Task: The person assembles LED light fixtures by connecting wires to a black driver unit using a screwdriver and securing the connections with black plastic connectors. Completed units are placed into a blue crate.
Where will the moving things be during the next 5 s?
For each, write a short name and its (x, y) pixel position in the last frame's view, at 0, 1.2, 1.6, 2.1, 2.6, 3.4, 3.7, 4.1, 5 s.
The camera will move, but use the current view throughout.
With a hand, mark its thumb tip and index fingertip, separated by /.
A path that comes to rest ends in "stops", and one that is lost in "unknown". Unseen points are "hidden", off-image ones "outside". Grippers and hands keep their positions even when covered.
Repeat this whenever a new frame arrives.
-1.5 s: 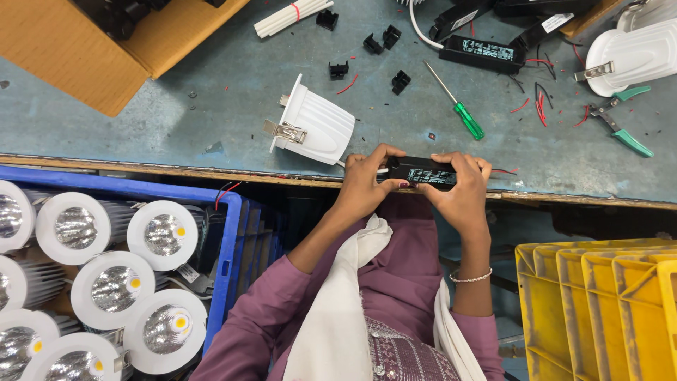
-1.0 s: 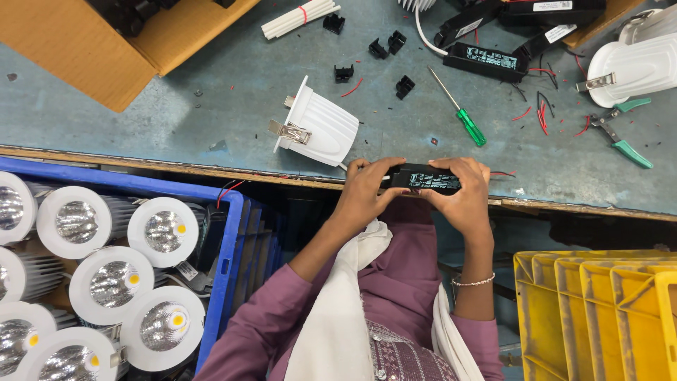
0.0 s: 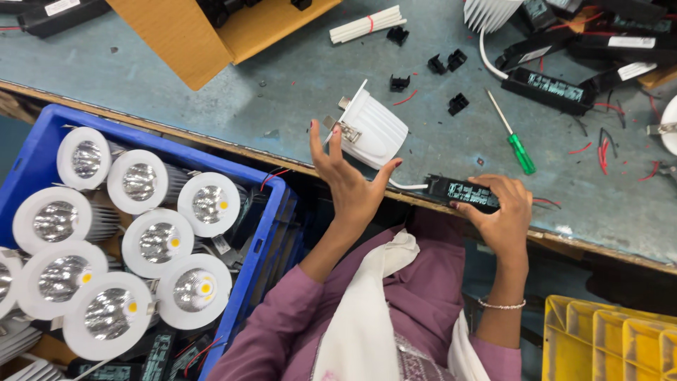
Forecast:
white ribbed LED downlight: (371, 129) (376, 126) (387, 116) (385, 116) (372, 100) outside outside (34, 337) (36, 357)
black LED driver unit: (463, 194) (472, 188) (489, 164) (489, 157) (488, 148) (269, 310) (185, 345) (196, 335) (220, 320)
left hand: (401, 163)/(336, 130) (401, 156)/(358, 122) (412, 146)/(372, 107) (412, 146)/(372, 111) (412, 124)/(355, 81) (85, 337)/outside (66, 338)/outside (99, 310)/(8, 297) (217, 333)/(198, 299)
right hand: (454, 206)/(473, 185) (461, 201)/(480, 181) (475, 178)/(503, 169) (488, 182)/(506, 171) (489, 173)/(508, 161) (280, 317)/(268, 304) (209, 349)/(200, 339) (206, 341)/(198, 324) (228, 345)/(203, 319)

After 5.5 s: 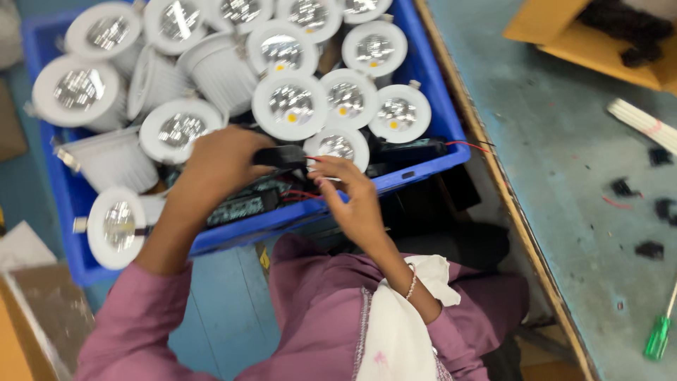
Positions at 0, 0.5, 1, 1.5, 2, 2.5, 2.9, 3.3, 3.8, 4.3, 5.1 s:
black LED driver unit: (271, 158) (239, 156) hidden hidden hidden hidden hidden hidden hidden hidden hidden
white ribbed LED downlight: hidden outside outside outside outside outside outside (552, 183) (580, 167) (617, 172) (617, 172)
left hand: (270, 173)/(271, 148) (245, 170)/(238, 141) (433, 280)/(457, 252) (436, 184)/(428, 175) (407, 227)/(412, 203) (447, 266)/(468, 250) (563, 313)/(610, 251) (549, 168)/(539, 146) (603, 174)/(594, 114) (561, 261)/(569, 257) (543, 257)/(547, 257)
right hand: (318, 183)/(313, 163) (343, 209)/(338, 195) outside (667, 288)/outside outside outside outside (570, 259)/(574, 247) (560, 269)/(575, 265) (569, 273)/(590, 275) (550, 277)/(545, 276)

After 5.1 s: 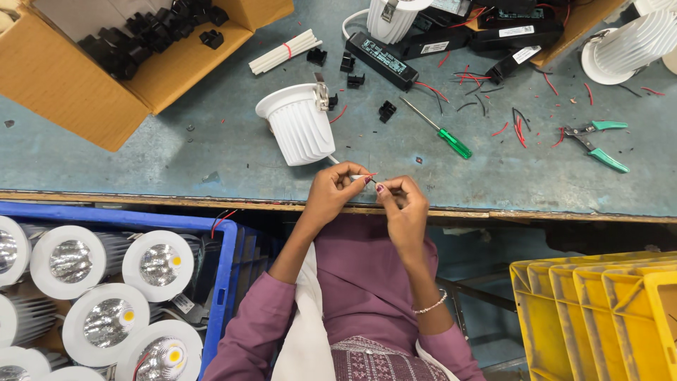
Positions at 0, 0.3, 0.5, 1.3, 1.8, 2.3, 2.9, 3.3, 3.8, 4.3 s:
left hand: (365, 182)/(368, 175) (363, 179)/(367, 177) (364, 180)/(367, 180) (367, 184)/(370, 181) (365, 184)/(368, 184) (366, 187)/(369, 186) stops
right hand: (381, 188)/(380, 189) (397, 187)/(394, 190) (386, 189)/(390, 180) (384, 200)/(383, 201) (380, 194)/(384, 189) (386, 198)/(385, 204) (380, 192)/(381, 185) (386, 189)/(389, 192) (380, 194)/(381, 186) (381, 189)/(387, 196)

